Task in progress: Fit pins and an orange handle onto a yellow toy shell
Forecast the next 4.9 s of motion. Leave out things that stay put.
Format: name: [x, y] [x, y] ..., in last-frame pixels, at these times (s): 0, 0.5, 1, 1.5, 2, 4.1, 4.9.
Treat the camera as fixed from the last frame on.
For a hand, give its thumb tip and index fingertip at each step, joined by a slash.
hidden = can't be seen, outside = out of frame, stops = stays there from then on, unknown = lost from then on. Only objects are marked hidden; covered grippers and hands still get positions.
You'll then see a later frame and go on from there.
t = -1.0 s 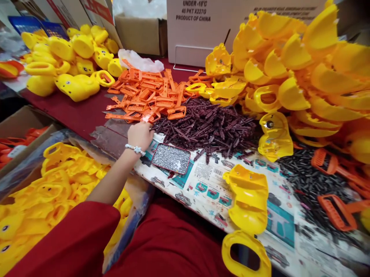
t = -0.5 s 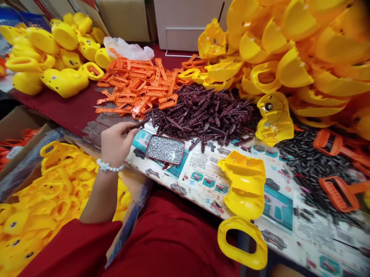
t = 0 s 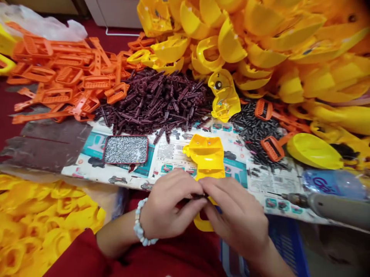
dark maroon plastic pin: [197, 196] [203, 140] [187, 150] stops
dark maroon plastic pin: hidden hidden hidden [200, 126] [203, 150] hidden hidden
yellow toy shell with loop: [208, 169] [209, 167] [203, 169] [195, 171] [196, 172] hidden hidden
left hand: [204, 194]/[205, 196] [227, 207]/[225, 179] [215, 212]/[212, 190] [209, 215]/[206, 191] [208, 216]/[206, 191] [27, 133]/[26, 127] outside/[34, 158]
right hand: [210, 195]/[200, 187] [202, 137]/[199, 139] [195, 139]/[194, 138] [204, 128]/[203, 124] [207, 146]/[212, 150] unknown

